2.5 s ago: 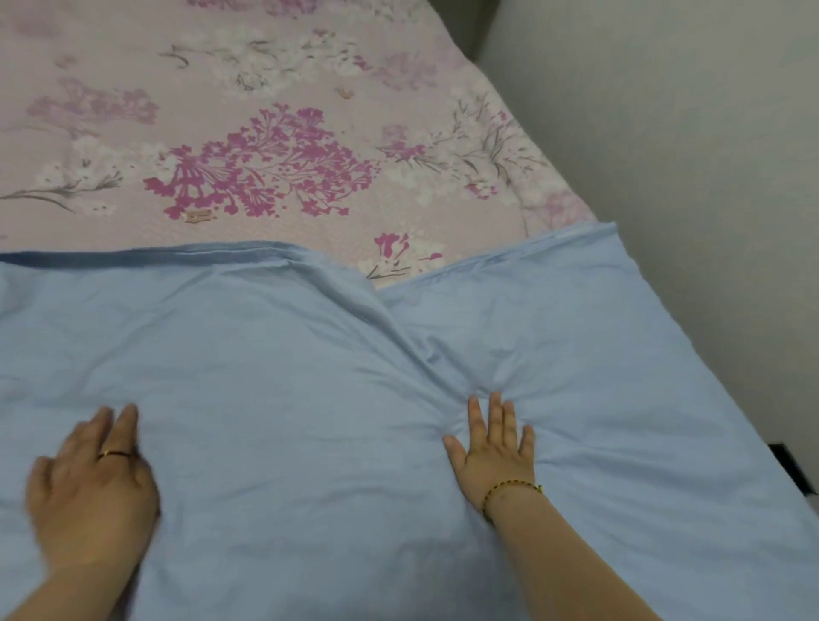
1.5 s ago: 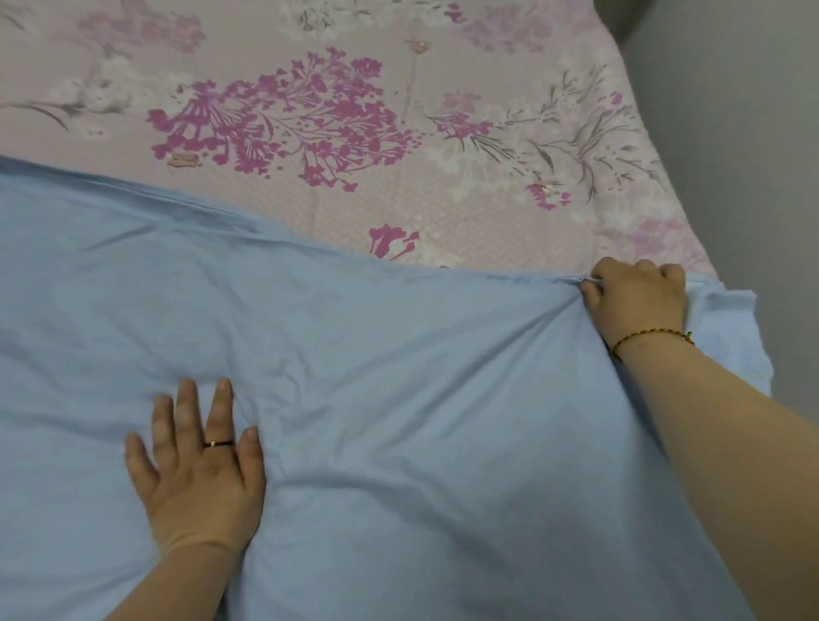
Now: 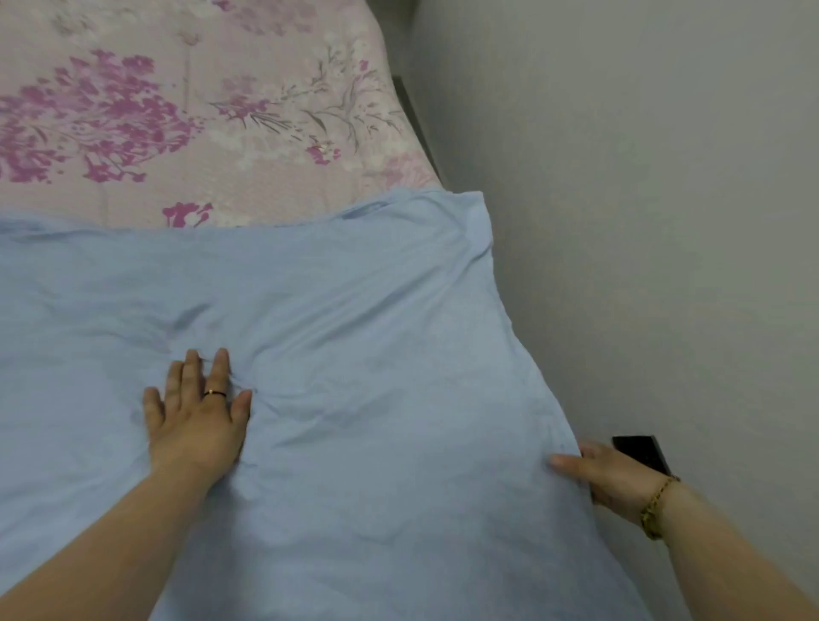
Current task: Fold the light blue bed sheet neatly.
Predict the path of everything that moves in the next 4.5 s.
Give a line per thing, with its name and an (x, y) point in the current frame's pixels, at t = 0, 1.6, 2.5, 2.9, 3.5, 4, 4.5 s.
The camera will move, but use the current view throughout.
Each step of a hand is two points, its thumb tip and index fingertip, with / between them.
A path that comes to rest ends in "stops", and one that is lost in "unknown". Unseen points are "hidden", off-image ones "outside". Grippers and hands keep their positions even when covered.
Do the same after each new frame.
light blue bed sheet: (294, 410) outside outside outside outside outside hidden
left hand: (245, 376)/(216, 335) outside outside (293, 571)/(319, 565) outside outside unknown
right hand: (557, 468)/(528, 457) (623, 573)/(605, 574) (553, 327)/(536, 316) (470, 252)/(486, 242) (470, 285)/(475, 302) (452, 178)/(442, 187) outside

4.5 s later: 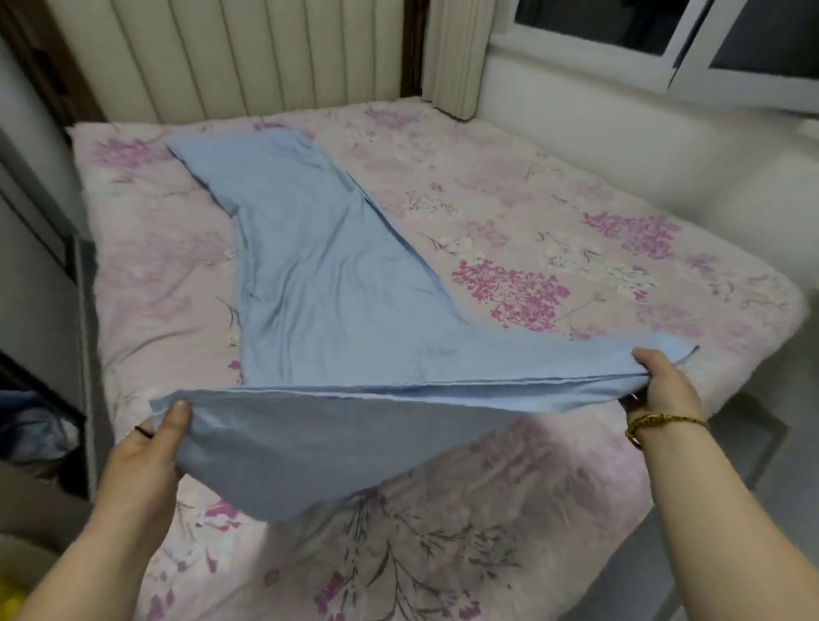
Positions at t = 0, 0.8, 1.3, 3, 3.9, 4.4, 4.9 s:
light blue bed sheet: (335, 314) (345, 102) (389, 178) (353, 294) (349, 285) (354, 105) (354, 151)
left hand: (182, 396)/(201, 393) outside outside (300, 435)/(292, 466) (294, 397)/(293, 406) (132, 64)/(134, 93) (38, 56)/(80, 82)
right hand: (627, 348)/(629, 348) outside outside (529, 350)/(524, 359) (480, 320)/(477, 322) (573, 48)/(564, 47) (606, 2)/(596, 19)

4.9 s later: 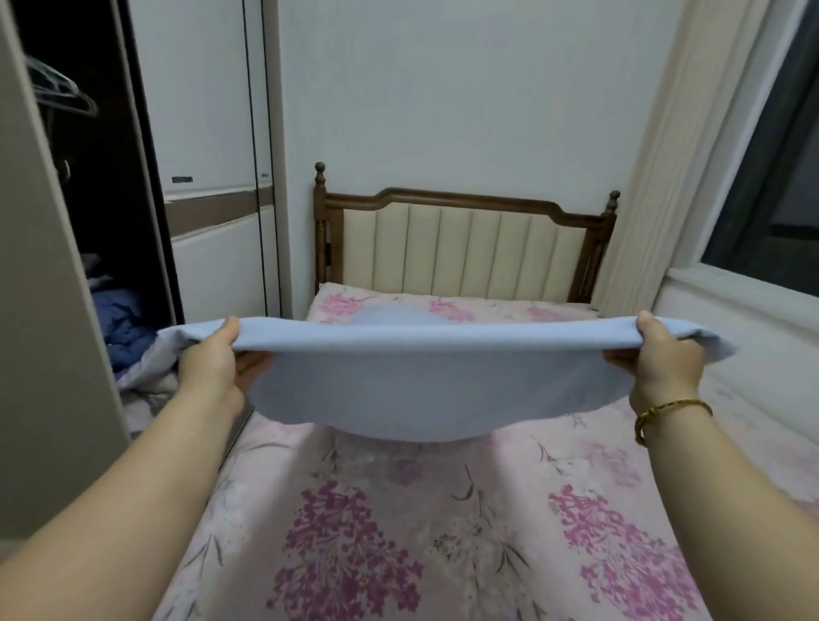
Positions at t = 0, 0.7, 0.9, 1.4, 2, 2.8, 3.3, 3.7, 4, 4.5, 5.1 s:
light blue bed sheet: (429, 365) (400, 493) (398, 510) (400, 500) (394, 496) (392, 501) (387, 491) (390, 486) (392, 485) (398, 477) (396, 480)
left hand: (237, 314)/(255, 320) (211, 591)/(217, 593) (207, 608)/(209, 613) (260, 506)/(267, 516) (257, 612)/(235, 613) (287, 511)/(270, 497) (279, 507)/(269, 518) (274, 597)/(248, 596) (331, 521)/(319, 514) (364, 501)/(353, 513) (339, 501)/(314, 513)
right hand: (641, 315)/(647, 321) (623, 592)/(624, 601) (599, 619)/outside (549, 527)/(546, 536) (502, 609)/(510, 603) (475, 558)/(484, 533) (498, 530)/(509, 524) (505, 612)/(527, 597) (484, 508)/(494, 500) (491, 479)/(492, 487) (486, 488)/(487, 497)

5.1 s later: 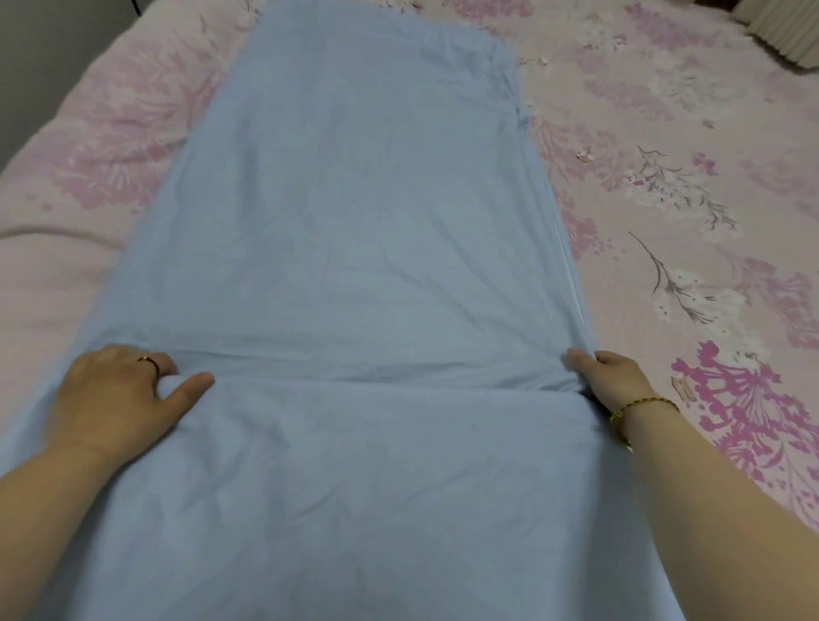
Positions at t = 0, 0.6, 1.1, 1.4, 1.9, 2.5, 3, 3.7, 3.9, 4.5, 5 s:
light blue bed sheet: (358, 339) (341, 366) (338, 407) (333, 406) hidden hidden (312, 348) (332, 322) (332, 324) (302, 484) (301, 492)
left hand: (218, 374)/(171, 390) (81, 482)/(11, 449) outside outside unknown
right hand: (560, 353)/(560, 371) (600, 489)/(633, 461) outside outside unknown

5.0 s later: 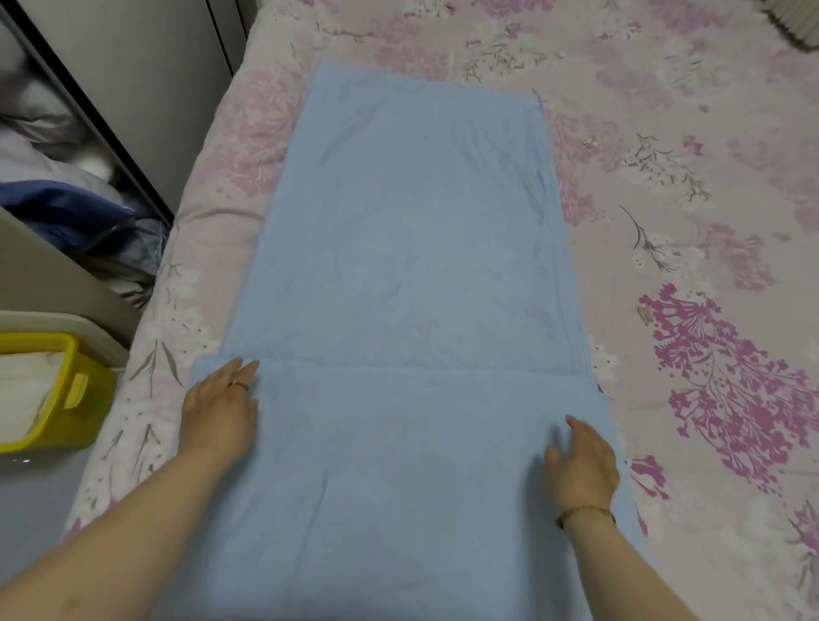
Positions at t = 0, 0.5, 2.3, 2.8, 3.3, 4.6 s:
light blue bed sheet: (403, 352) (401, 332) hidden hidden (396, 480) (404, 340)
left hand: (247, 391)/(244, 349) (261, 347)/(261, 350) unknown
right hand: (554, 442)/(575, 413) (537, 350)/(530, 363) unknown

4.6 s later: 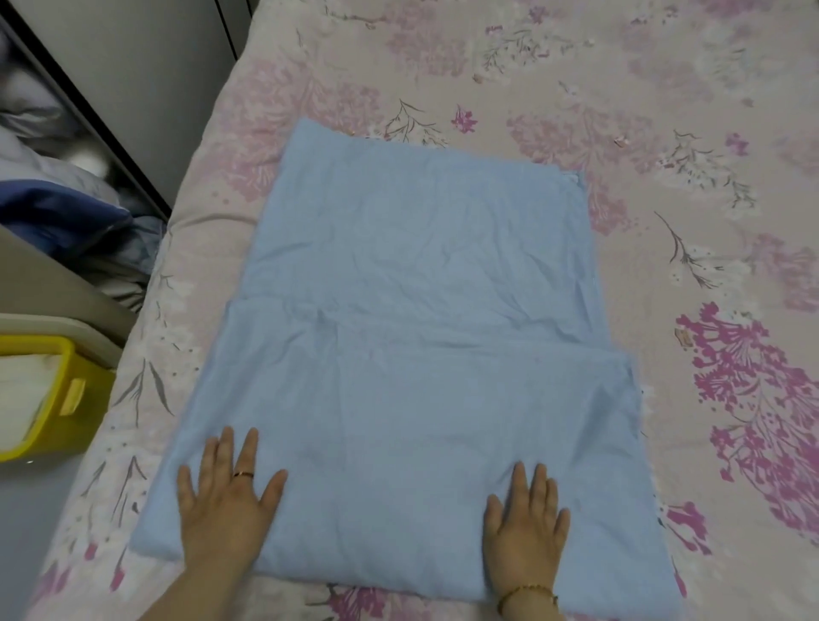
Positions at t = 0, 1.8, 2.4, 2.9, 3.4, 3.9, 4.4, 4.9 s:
light blue bed sheet: (416, 365) outside (396, 465) (400, 355) (401, 354) (402, 411) (390, 506) (392, 465)
left hand: (284, 453)/(259, 429) outside (51, 480)/(78, 495) (258, 272)/(253, 252) (233, 361)/(179, 354) (185, 430)/(165, 438) (161, 461)/(134, 431) (262, 364)/(247, 383)
right hand: (496, 488)/(517, 451) outside (727, 536)/(724, 564) (558, 295)/(569, 288) (558, 418)/(610, 418) (604, 489)/(612, 491) (601, 527)/(639, 497) (513, 367)/(517, 376)

